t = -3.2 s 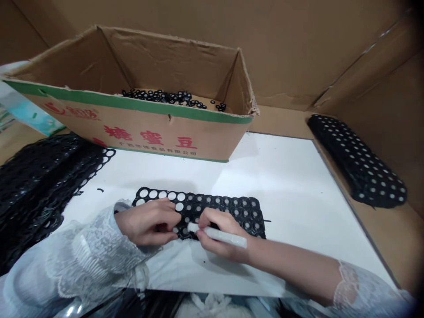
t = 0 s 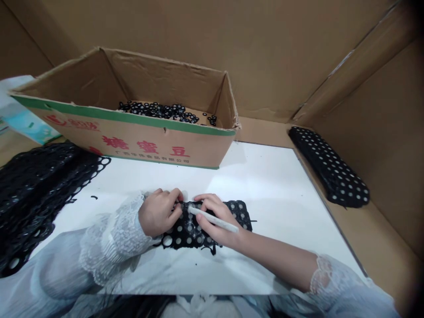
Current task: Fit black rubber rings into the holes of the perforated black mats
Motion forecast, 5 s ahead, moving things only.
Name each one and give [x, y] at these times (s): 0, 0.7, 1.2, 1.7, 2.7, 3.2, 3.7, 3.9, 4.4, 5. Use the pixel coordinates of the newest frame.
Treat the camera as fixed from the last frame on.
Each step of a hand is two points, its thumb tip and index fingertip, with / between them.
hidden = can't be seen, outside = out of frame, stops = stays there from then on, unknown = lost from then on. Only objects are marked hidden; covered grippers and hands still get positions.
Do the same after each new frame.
white pen-shaped tool: [213, 219] [215, 220] [218, 215] [209, 225] [219, 210] [219, 209] [211, 214] [224, 207] [217, 213] [216, 215]
left hand: [179, 204]/[181, 202] [179, 209]/[178, 213] [181, 205]/[174, 214] [183, 211]/[179, 218] [185, 200]/[176, 210] [186, 198]/[179, 209] [186, 204]/[181, 214] [185, 199]/[181, 207] stops
right hand: [200, 216]/[204, 219] [201, 215]/[200, 226] [200, 212]/[203, 224] [195, 214]/[196, 217] [202, 207]/[203, 222] [201, 205]/[202, 222] [198, 203]/[200, 217] [206, 200]/[210, 217] [200, 203]/[204, 217] [201, 205]/[204, 217]

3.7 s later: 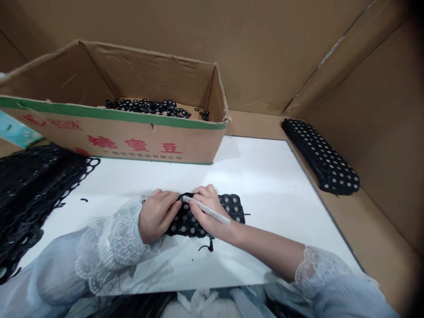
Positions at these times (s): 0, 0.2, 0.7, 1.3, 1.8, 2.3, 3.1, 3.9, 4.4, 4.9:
white pen-shaped tool: [206, 209] [218, 202] [211, 208] [210, 210] [211, 210] [219, 200] [206, 208] [210, 213] [213, 214] [213, 203]
left hand: [180, 201]/[176, 211] [178, 197]/[176, 205] [177, 195]/[174, 204] [177, 195]/[174, 205] [176, 196]/[177, 202] [178, 194]/[175, 202] [177, 197]/[173, 205] [179, 200]/[171, 205] [180, 202]/[166, 209] [180, 197]/[169, 206]
right hand: [192, 200]/[195, 213] [200, 196]/[204, 213] [194, 199]/[199, 213] [195, 202]/[199, 213] [194, 201]/[200, 213] [200, 191]/[205, 206] [191, 202]/[196, 210] [195, 203]/[199, 209] [196, 204]/[201, 213] [194, 197]/[199, 208]

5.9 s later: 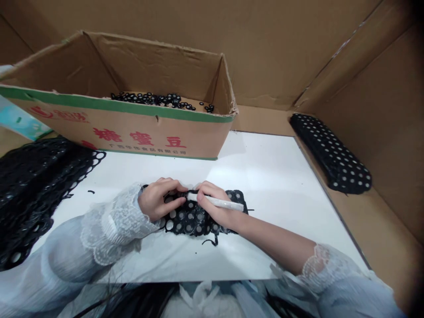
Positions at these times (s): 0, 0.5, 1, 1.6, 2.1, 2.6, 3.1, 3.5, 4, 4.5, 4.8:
white pen-shaped tool: [216, 201] [217, 205] [213, 209] [212, 207] [218, 204] [217, 205] [209, 207] [216, 199] [209, 202] [213, 200] [211, 199]
black perforated rubber mat: [193, 213] [194, 207] [185, 203] [189, 206] [193, 203] [194, 203] [195, 204] [194, 201] stops
small black rubber ring: hidden [169, 180] [66, 49] hidden hidden hidden hidden hidden hidden hidden hidden
left hand: [184, 199]/[185, 193] [170, 180]/[169, 176] [92, 87]/[79, 46] [175, 190]/[183, 185] [179, 197]/[184, 194] [179, 196]/[181, 196] [185, 199]/[183, 204] [182, 191]/[181, 190] [185, 194]/[180, 199] [182, 188]/[182, 179] [179, 191]/[183, 186]
right hand: [198, 195]/[202, 204] [202, 196]/[199, 190] [198, 201]/[196, 194] [197, 202]/[201, 205] [199, 199]/[204, 203] [199, 198]/[203, 203] [193, 200]/[195, 200] [198, 195]/[203, 203] [193, 195]/[196, 199] [195, 195]/[201, 202] [195, 195]/[199, 202]

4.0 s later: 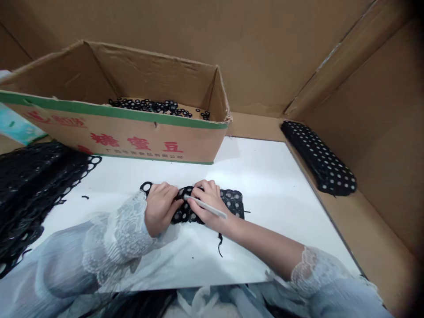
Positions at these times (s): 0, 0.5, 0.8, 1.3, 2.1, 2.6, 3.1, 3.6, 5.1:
white pen-shaped tool: [205, 206] [210, 203] [207, 202] [209, 201] [210, 202] [211, 204] [210, 205] [216, 206] [212, 208]
small black rubber ring: hidden hidden hidden hidden [173, 196] [129, 153] hidden hidden hidden
left hand: [182, 198]/[177, 203] [179, 192]/[179, 183] [176, 195]/[180, 190] [175, 197]/[182, 194] [174, 198]/[171, 194] [134, 155]/[122, 157] [83, 94]/[83, 82] [182, 225]/[181, 204] [180, 212]/[183, 202]
right hand: [190, 199]/[192, 203] [192, 199]/[197, 206] [191, 198]/[195, 205] [190, 199]/[194, 204] [193, 198]/[197, 207] [193, 199]/[196, 209] [194, 198]/[197, 209] [201, 200]/[201, 203] [201, 210]/[200, 211]

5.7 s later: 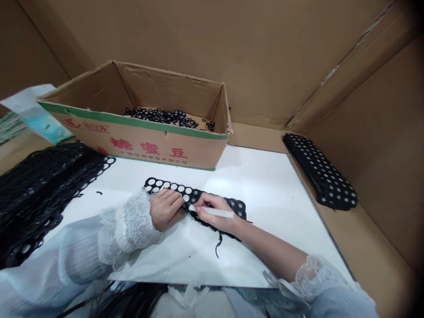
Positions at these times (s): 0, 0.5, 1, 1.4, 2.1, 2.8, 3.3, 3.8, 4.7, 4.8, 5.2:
white pen-shaped tool: [212, 211] [212, 207] [209, 210] [207, 213] [205, 215] [205, 217] [206, 223] stops
left hand: [181, 206]/[183, 203] [182, 203]/[182, 204] [185, 205]/[184, 200] [176, 213]/[180, 203] [122, 110]/[116, 98] [180, 216]/[179, 209] [172, 216]/[179, 212] [168, 214]/[177, 210] [174, 211]/[178, 211] stops
right hand: [198, 211]/[199, 212] [198, 207]/[200, 210] [195, 209]/[194, 209] [194, 213]/[193, 212] [194, 214]/[193, 212] [191, 216]/[192, 212] [193, 222]/[189, 215] [191, 220]/[196, 217] [191, 222]/[194, 223] [190, 222]/[194, 223] [190, 220]/[194, 219]

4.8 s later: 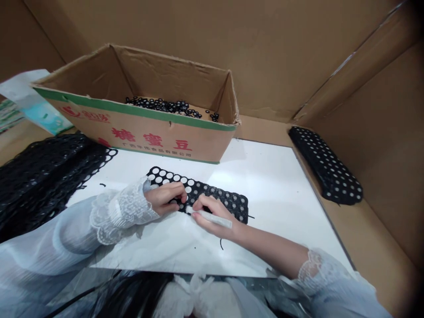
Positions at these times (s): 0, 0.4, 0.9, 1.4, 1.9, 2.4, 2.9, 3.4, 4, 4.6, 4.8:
right hand: [195, 215]/[199, 216] [195, 213]/[199, 211] [199, 214]/[201, 214] [196, 216]/[197, 218] [195, 214]/[197, 215] [193, 212]/[196, 213] [194, 210]/[197, 211] [195, 215]/[197, 216] [196, 214]/[198, 214] [195, 212]/[192, 215] [190, 224]/[189, 214]

